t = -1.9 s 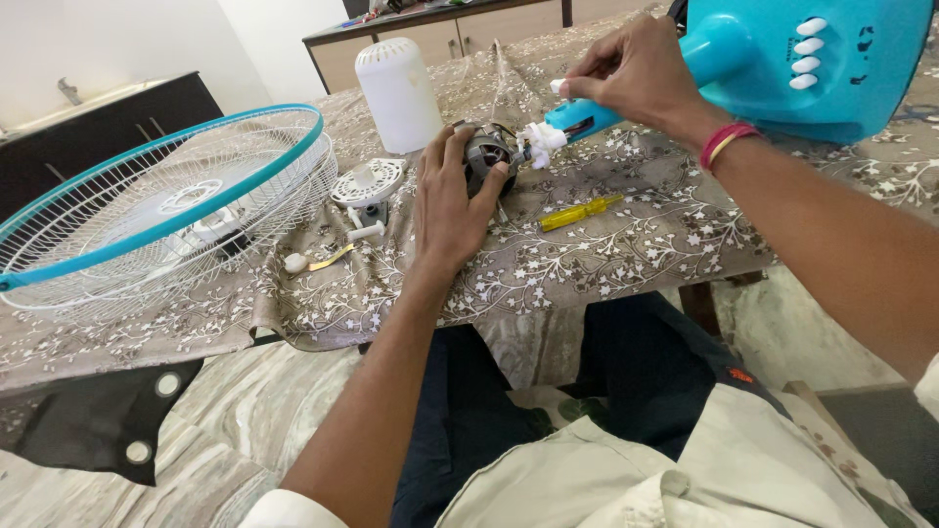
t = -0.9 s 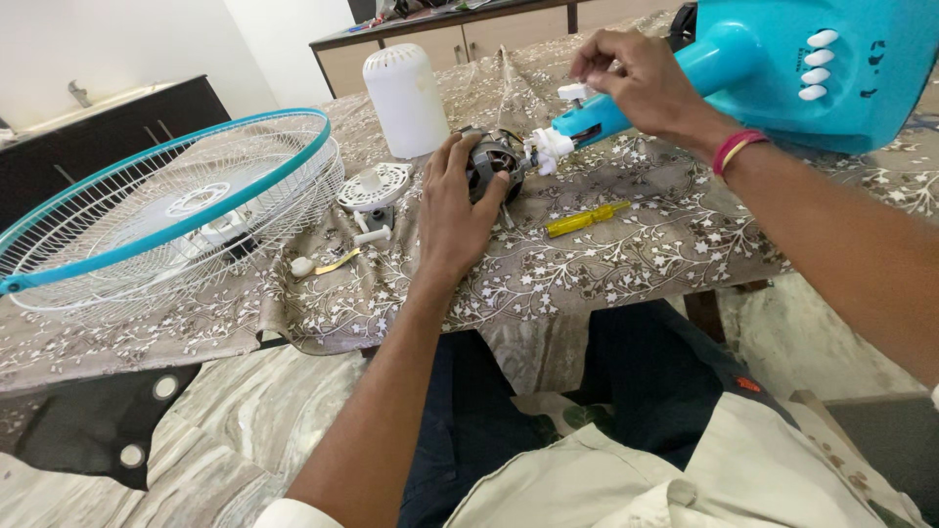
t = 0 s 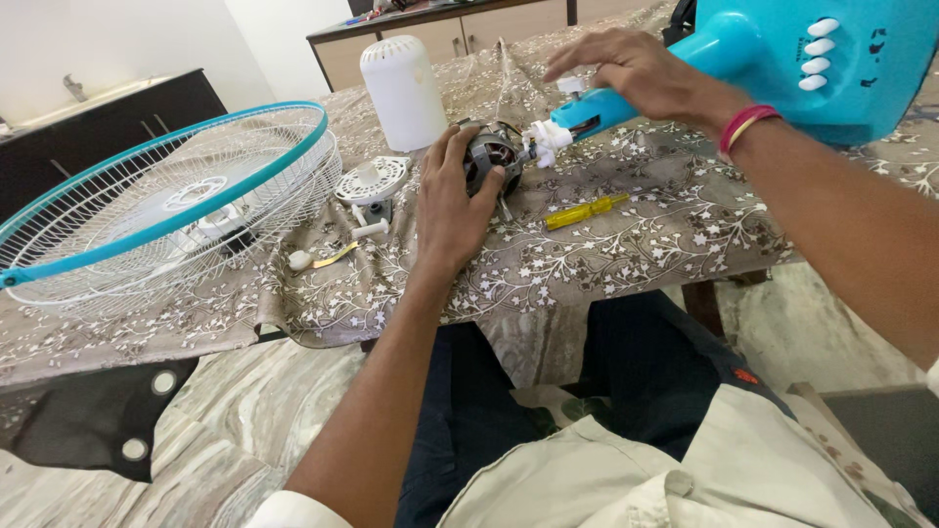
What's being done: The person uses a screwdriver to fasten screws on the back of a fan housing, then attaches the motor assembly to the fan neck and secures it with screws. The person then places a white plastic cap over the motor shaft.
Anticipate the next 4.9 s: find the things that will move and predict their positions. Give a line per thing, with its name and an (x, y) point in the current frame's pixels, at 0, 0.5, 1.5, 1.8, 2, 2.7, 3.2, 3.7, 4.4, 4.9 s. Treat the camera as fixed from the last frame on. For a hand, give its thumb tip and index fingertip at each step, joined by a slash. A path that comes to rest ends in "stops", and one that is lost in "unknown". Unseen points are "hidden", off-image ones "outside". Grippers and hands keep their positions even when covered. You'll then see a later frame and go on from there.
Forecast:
right hand: (592, 82)/(556, 81) (567, 95)/(563, 68) (601, 82)/(559, 73) (592, 88)/(555, 88) (581, 94)/(559, 82) (565, 95)/(569, 64) (563, 105)/(559, 90) (567, 100)/(558, 81) (575, 100)/(575, 72) (586, 97)/(564, 84)

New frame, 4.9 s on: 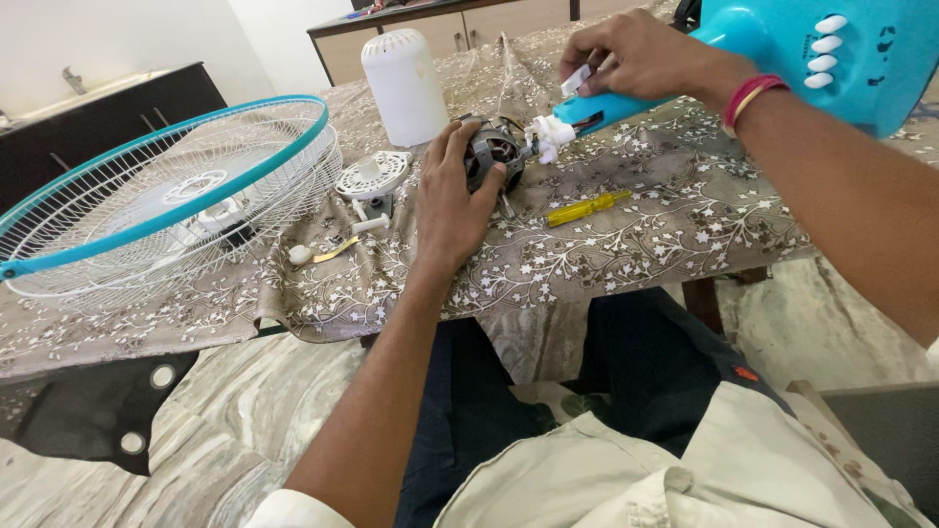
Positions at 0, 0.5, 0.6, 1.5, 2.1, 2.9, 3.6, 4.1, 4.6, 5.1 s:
white wing screw knob: (575, 79) (578, 77) (575, 79) (582, 73) (568, 81) (568, 81) (549, 84) (548, 88) hidden hidden
left hand: (500, 170)/(471, 123) (502, 169)/(474, 123) (502, 169)/(473, 123) (501, 171)/(472, 123) (501, 169)/(472, 122) (500, 170)/(472, 125) (497, 169)/(471, 123) (456, 163)/(439, 150) (453, 164)/(448, 159) (455, 133)/(465, 169)
right hand: (589, 93)/(568, 80) (580, 87)/(569, 60) (589, 76)/(558, 58) (558, 98)/(579, 65) (579, 72)/(567, 56) (574, 91)/(555, 76) (552, 99)/(545, 81) (542, 101)/(524, 93) (565, 154)/(534, 116) (570, 143)/(547, 90)

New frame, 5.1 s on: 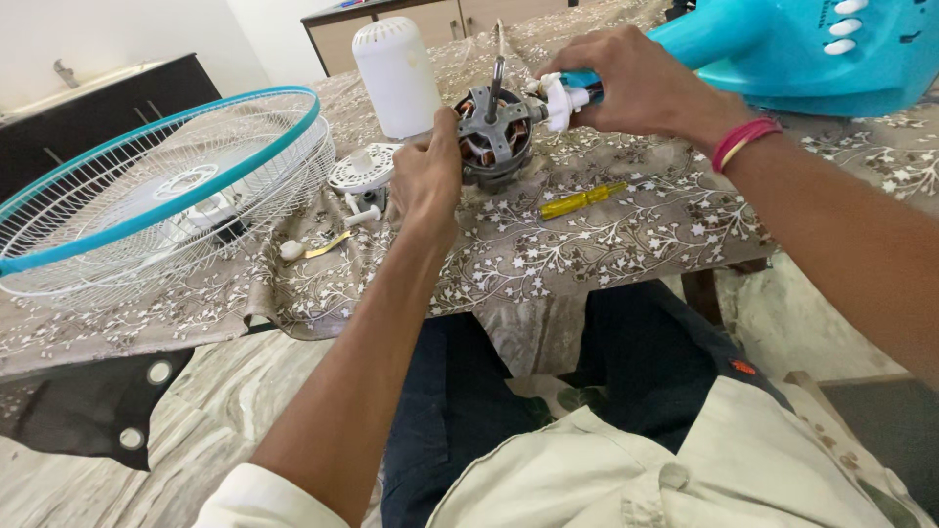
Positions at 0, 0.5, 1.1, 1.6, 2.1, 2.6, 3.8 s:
metal fan motor: (494, 133) (494, 133) (494, 141) (495, 145) (496, 137) (502, 152) hidden
round white perforated motor cover: (364, 166) (364, 166) (376, 163) (383, 160) (441, 62) (513, 74) (507, 99)
left hand: (449, 123)/(460, 160) (449, 115)/(454, 159) (356, 178)/(339, 150) (365, 161)/(370, 144) (419, 81)/(424, 31) (464, 78)/(506, 32) (540, 195)/(461, 92)
right hand: (566, 132)/(542, 77) (497, 195)/(508, 85) (497, 197)/(509, 95) (495, 204)/(504, 100) (492, 195)/(516, 78) (496, 191)/(531, 67) (497, 169)/(519, 64)

